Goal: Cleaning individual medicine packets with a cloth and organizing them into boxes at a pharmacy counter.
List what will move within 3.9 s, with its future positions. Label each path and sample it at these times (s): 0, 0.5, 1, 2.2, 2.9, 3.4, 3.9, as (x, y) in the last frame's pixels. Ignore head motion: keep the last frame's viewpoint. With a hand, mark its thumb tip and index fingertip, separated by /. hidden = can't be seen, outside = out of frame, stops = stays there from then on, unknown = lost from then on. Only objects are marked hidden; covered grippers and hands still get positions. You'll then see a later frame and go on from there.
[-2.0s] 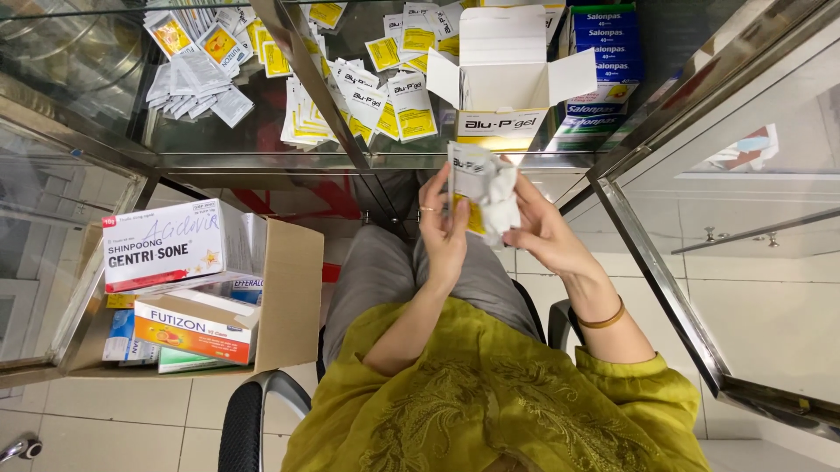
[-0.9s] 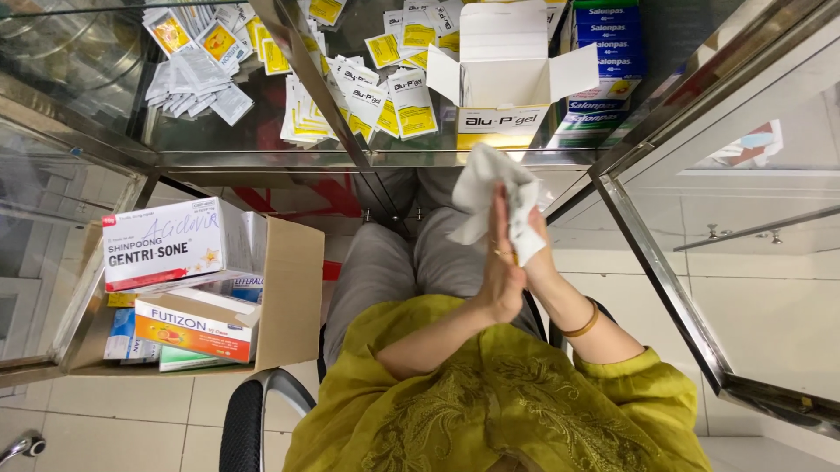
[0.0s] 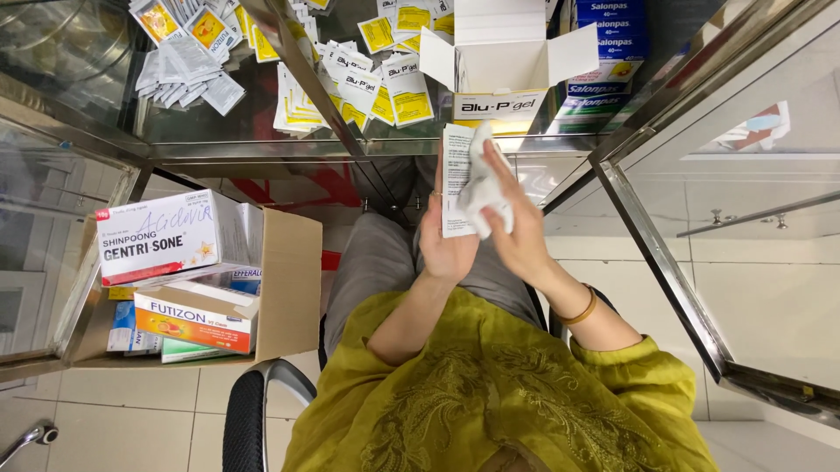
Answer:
white cleaning cloth: (483, 194) (481, 211) (534, 197) (514, 183) (506, 180) (506, 169) (489, 208)
white and yellow Alu-P gel sachet: (458, 181) (449, 165) (502, 159) (465, 70) stops
white and yellow Alu-P gel sachet: (407, 92) (407, 92) (407, 92) (407, 92) (408, 91) (467, 168) (479, 159)
left hand: (429, 197)/(450, 154) (407, 211)/(431, 136) (458, 148)/(460, 143) (407, 40)/(400, 38) (421, 105)/(383, 76) (457, 199)/(450, 165) (468, 219)/(464, 158)
right hand: (477, 214)/(482, 162) (450, 247)/(466, 170) (539, 163)/(549, 139) (529, 160)/(530, 139) (523, 160)/(518, 143) (538, 169)/(503, 153) (487, 225)/(476, 158)

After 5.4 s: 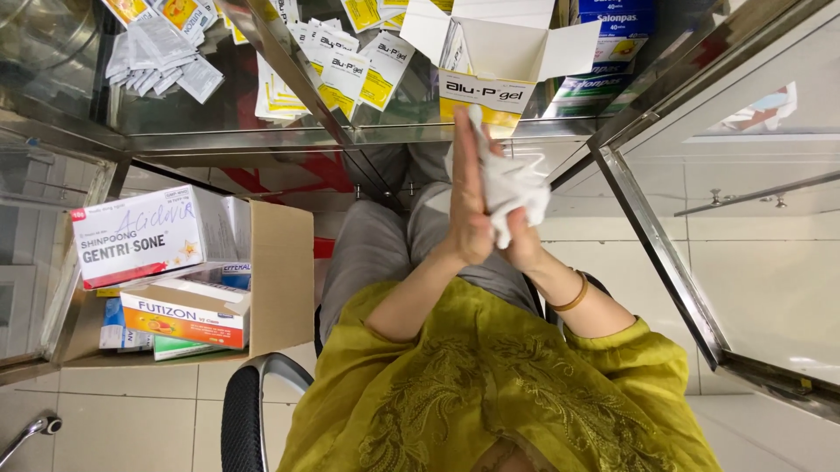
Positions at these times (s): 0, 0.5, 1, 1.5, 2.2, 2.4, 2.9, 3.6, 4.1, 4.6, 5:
white cleaning cloth: (509, 184) (492, 188) (548, 168) (578, 149) (564, 149) (563, 146) (553, 150) (550, 151) (536, 155) (525, 157) (489, 151)
white and yellow Alu-P gel sachet: (475, 144) (500, 141) (518, 138) (517, 135) (467, 24) (472, 33) (453, 47) (457, 63) stops
white and yellow Alu-P gel sachet: (343, 81) (343, 81) (343, 81) (343, 81) (343, 81) (343, 81) (343, 81) (343, 81) (334, 82) (370, 81) (418, 163)
left hand: (485, 210)/(458, 125) (429, 195)/(451, 134) (471, 147)/(454, 109) (457, 126)/(459, 130) (442, 5)/(432, 16) outside/(425, 11) (441, 43)/(430, 42) (450, 55)/(436, 70) (374, 93)/(344, 51) (381, 78)/(381, 66) (380, 135)/(421, 109)
right hand: (513, 205)/(483, 150) (482, 221)/(466, 140) (566, 151)/(562, 145) (613, 118)/(589, 98) (617, 118)/(597, 98) (614, 118)/(592, 100) (602, 120)/(585, 102) (597, 123)/(578, 106) (581, 126)/(566, 111) (569, 129)/(552, 112) (500, 163)/(491, 152)

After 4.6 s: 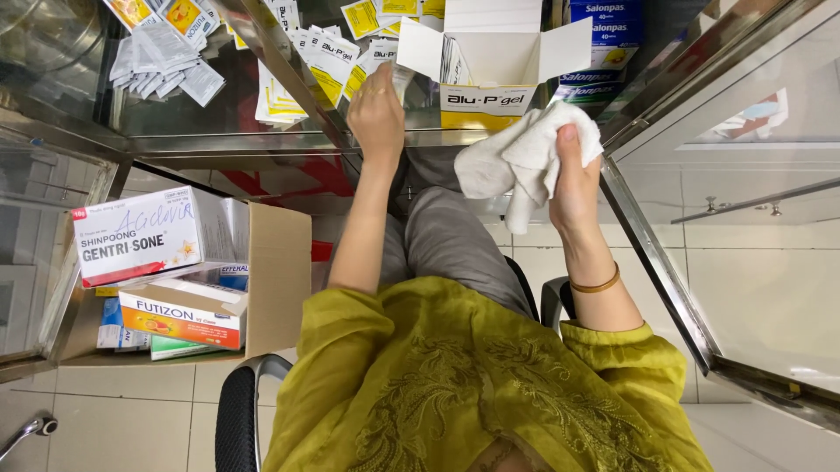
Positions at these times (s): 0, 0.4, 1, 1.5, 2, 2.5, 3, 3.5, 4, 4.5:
white cleaning cloth: (528, 157) (492, 151) (483, 176) (469, 212) (520, 174) (488, 193) (492, 208) (534, 160) (533, 163) (536, 170)
white and yellow Alu-P gel sachet: (374, 79) (419, 160) (458, 173) (411, 160) (518, 211) (465, 180) (476, 148) (469, 36) (467, 64) (461, 55)
left hand: (386, 77)/(386, 64) (383, 133)/(424, 108) (448, 189)/(460, 143) (387, 145)/(363, 105) (535, 221)/(490, 148) (463, 186)/(436, 115) (428, 120)/(428, 105) outside/(437, 3) (458, 42)/(443, 46) (480, 152)/(505, 179)
right hand: (572, 129)/(555, 113) (502, 163)/(494, 152) (490, 211)/(465, 144) (504, 169)/(461, 160) (552, 167)/(504, 123) (497, 224)/(470, 143) (520, 157)/(520, 132) (551, 135)/(537, 112) (549, 135)/(534, 116) (497, 194)/(503, 170)

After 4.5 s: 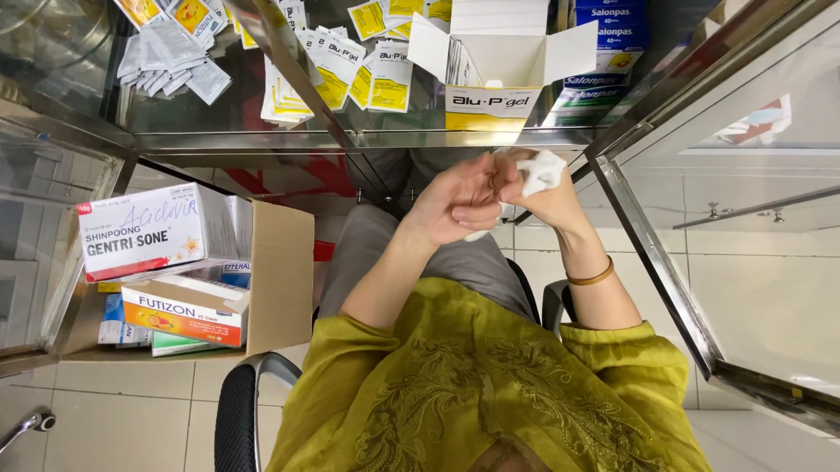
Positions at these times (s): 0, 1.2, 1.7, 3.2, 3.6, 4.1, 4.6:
white cleaning cloth: (535, 174) (493, 180) (511, 150) (463, 182) (512, 154) (500, 187) (507, 194)
white and yellow Alu-P gel sachet: (390, 77) (391, 65) (388, 103) (442, 176) (489, 204) (452, 156) (452, 149)
left hand: (481, 155)/(505, 182) (402, 81)/(380, 69) (394, 115)/(382, 102) (420, 189)/(448, 154) (501, 222)/(482, 169) (466, 184)/(443, 139) (472, 201)/(429, 128)
right hand: (497, 198)/(503, 175) (501, 154)/(500, 163) (572, 129)/(541, 123) (453, 213)/(447, 162) (514, 149)/(505, 133) (516, 180)/(481, 160) (502, 219)/(477, 205)

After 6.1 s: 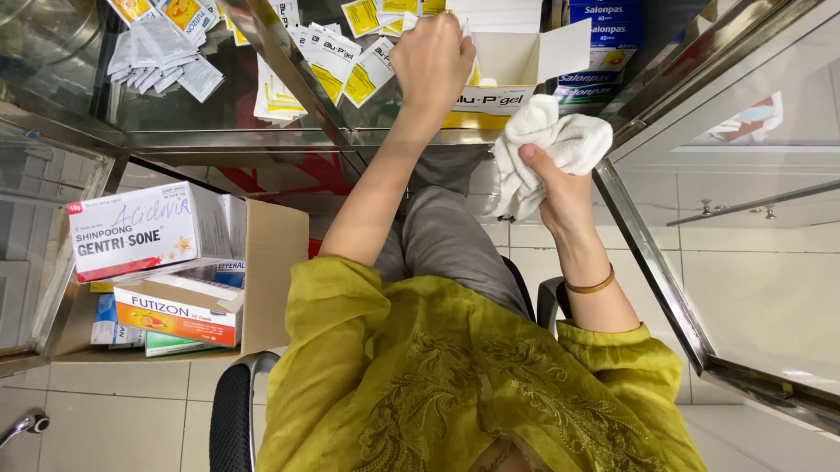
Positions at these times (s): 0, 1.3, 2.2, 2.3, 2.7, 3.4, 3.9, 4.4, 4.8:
white cleaning cloth: (545, 148) (537, 147) (485, 181) (469, 208) (495, 176) (529, 155) (500, 185) (488, 199) (495, 190)
white and yellow Alu-P gel sachet: (370, 72) (405, 107) (461, 155) (446, 150) (477, 186) (501, 172) (450, 153) (446, 145) (445, 121)
left hand: (465, 35)/(449, 42) (441, 137)/(417, 107) (453, 173)/(467, 150) (438, 168)/(452, 147) (465, 201)/(479, 164) (505, 210)/(499, 168) (467, 175)/(446, 129) (448, 163)/(414, 104) (460, 140)/(392, 101)
right hand: (526, 150)/(536, 124) (524, 146)/(527, 122) (482, 184)/(485, 149) (456, 210)/(457, 170) (484, 181)/(481, 133) (522, 148)/(522, 112) (496, 178)/(485, 139) (487, 197)/(468, 151) (469, 188)/(488, 149)

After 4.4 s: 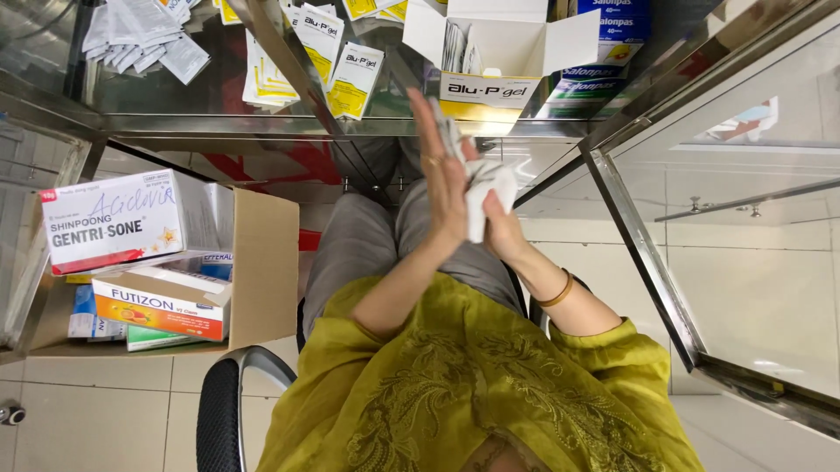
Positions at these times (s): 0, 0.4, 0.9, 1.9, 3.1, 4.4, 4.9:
white cleaning cloth: (488, 193) (495, 184) (538, 159) (553, 145) (530, 153) (469, 220) (531, 153)
white and yellow Alu-P gel sachet: (448, 138) (446, 113) (470, 110) (470, 55) (478, 57) stops
white and yellow Alu-P gel sachet: (353, 81) (353, 81) (353, 81) (353, 81) (390, 101) (434, 137) (480, 177)
left hand: (450, 156)/(415, 94) (461, 132)/(392, 91) (431, 87)/(434, 95) (457, 26)/(446, 45) (370, 102)/(341, 80) (433, 138)/(413, 83) (465, 152)/(463, 121)
right hand: (488, 191)/(468, 144) (468, 181)/(488, 143) (521, 142)/(536, 116) (556, 130)/(568, 105) (526, 140)/(533, 113) (454, 218)/(448, 173) (544, 138)/(523, 105)

